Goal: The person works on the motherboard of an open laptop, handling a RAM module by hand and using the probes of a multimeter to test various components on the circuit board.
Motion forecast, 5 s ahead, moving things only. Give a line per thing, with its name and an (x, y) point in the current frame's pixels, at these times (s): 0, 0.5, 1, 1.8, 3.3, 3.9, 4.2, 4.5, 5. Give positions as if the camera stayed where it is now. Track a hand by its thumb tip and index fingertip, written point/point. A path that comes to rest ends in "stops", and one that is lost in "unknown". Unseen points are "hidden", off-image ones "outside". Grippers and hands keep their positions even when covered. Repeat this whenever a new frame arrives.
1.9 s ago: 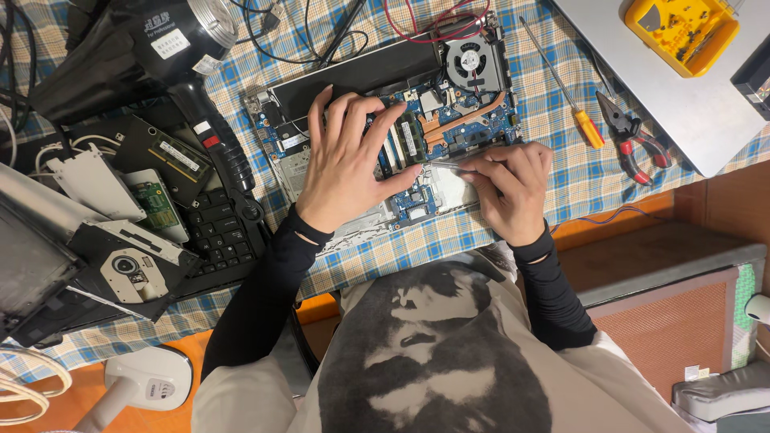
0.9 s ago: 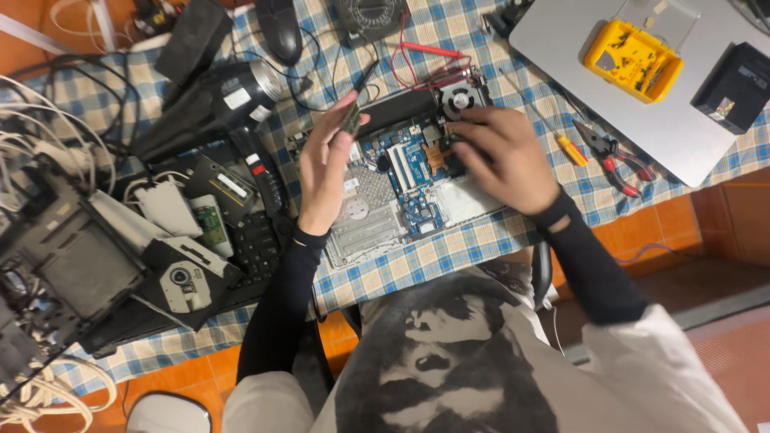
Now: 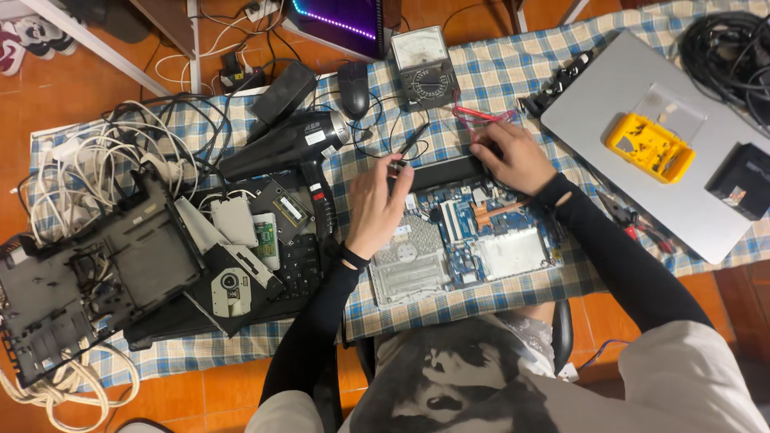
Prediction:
green RAM module: (396, 170) (407, 172) (431, 173) (430, 166) (430, 176) (434, 170) stops
left hand: (406, 172)/(397, 157) (383, 169)/(410, 160) (409, 175)/(430, 169) (418, 184)/(409, 152) (413, 180)/(416, 167) (413, 177)/(414, 172) (411, 176)/(411, 169) (411, 176)/(410, 159) (411, 176)/(410, 161)
right hand: (473, 149)/(478, 139) (442, 173)/(449, 149) (447, 188)/(446, 161) (444, 184)/(446, 155) (448, 176)/(452, 169) (452, 171)/(456, 164) stops

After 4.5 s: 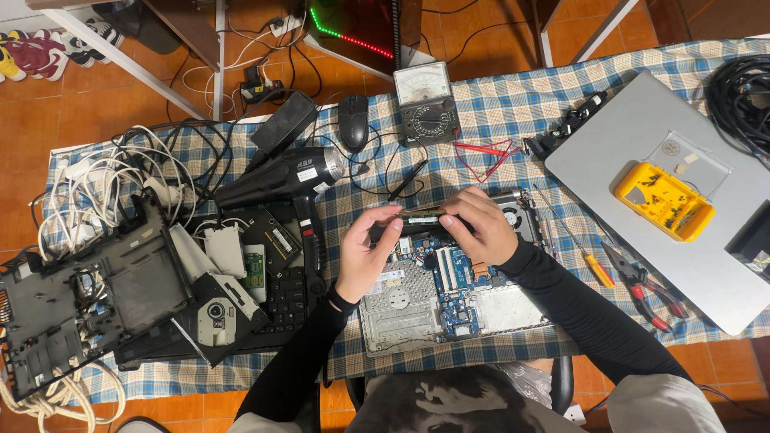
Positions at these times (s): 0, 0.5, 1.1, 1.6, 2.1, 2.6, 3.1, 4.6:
green RAM module: (421, 220) (421, 219) (421, 219) (420, 219) (421, 219) (420, 220) (421, 219) (421, 203)
left hand: (400, 226)/(399, 209) (399, 225)/(400, 210) (399, 225)/(399, 210) (399, 225)/(399, 211) (400, 226)/(399, 210) (399, 226)/(399, 210) (398, 226)/(399, 211) (415, 309)/(407, 279)

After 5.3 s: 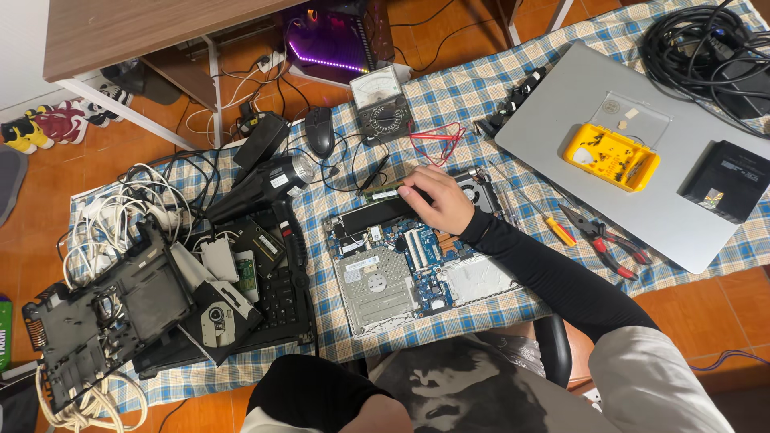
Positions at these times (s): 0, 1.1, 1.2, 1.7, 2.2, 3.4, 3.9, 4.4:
black multimeter probe: (366, 167) (366, 167) (366, 167) (366, 167) (366, 167) (362, 150) (350, 180) (355, 191)
left hand: (383, 276)/(357, 260) (381, 203)/(366, 180) (381, 202)/(369, 181) (384, 216)/(377, 197) (376, 205)/(375, 197) (366, 163)/(358, 156) (360, 190)/(361, 179) (370, 198)/(371, 190)
right hand: (403, 192)/(407, 190) (405, 191)/(412, 190) (403, 189)/(408, 188) (413, 173)/(409, 170) (409, 202)/(411, 184) (412, 205)/(411, 190) stops

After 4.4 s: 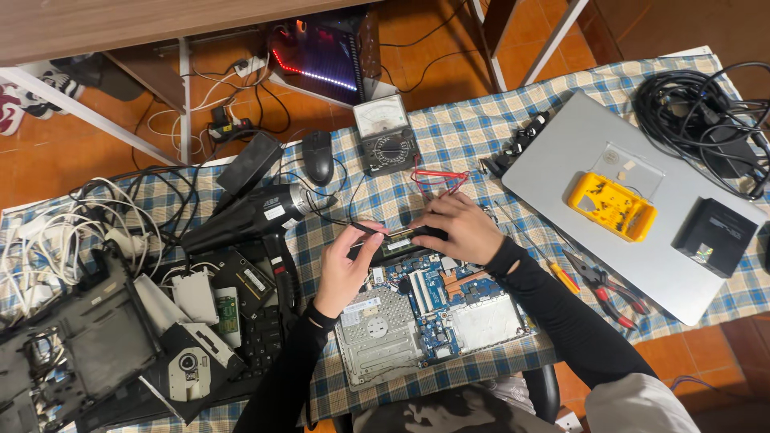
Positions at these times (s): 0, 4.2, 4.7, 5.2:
green RAM module: (398, 242) (378, 262) stops
black multimeter probe: (366, 229) (359, 231) (348, 229) (359, 230)

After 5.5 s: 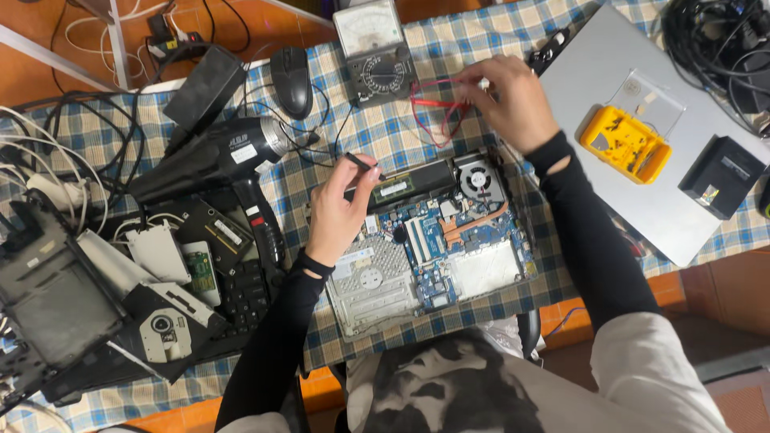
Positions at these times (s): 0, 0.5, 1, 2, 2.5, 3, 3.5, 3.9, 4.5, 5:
black multimeter probe: (360, 164) (356, 164) (358, 163) (358, 164) (348, 164) (357, 172) (357, 175) (359, 177) stops
red multimeter probe: (438, 103) (440, 89) (494, 123) (432, 150) (433, 170) (435, 163) (431, 172) (427, 177) (426, 181) (427, 186)
left hand: (376, 172)/(372, 163) (372, 174)/(368, 164) (374, 174)/(369, 166) (375, 176)/(370, 166) (366, 174)/(364, 167) (373, 181)/(371, 174) (375, 183)/(369, 176) (374, 185)/(370, 178) stops
right hand: (473, 78)/(469, 70) (450, 102)/(452, 83) (483, 123)/(488, 129) (412, 161)/(409, 160) (408, 180)/(413, 173) (409, 177)/(419, 173) (405, 188)/(416, 182) (403, 193)/(417, 187) (403, 195)/(416, 188) (404, 199)/(414, 193)

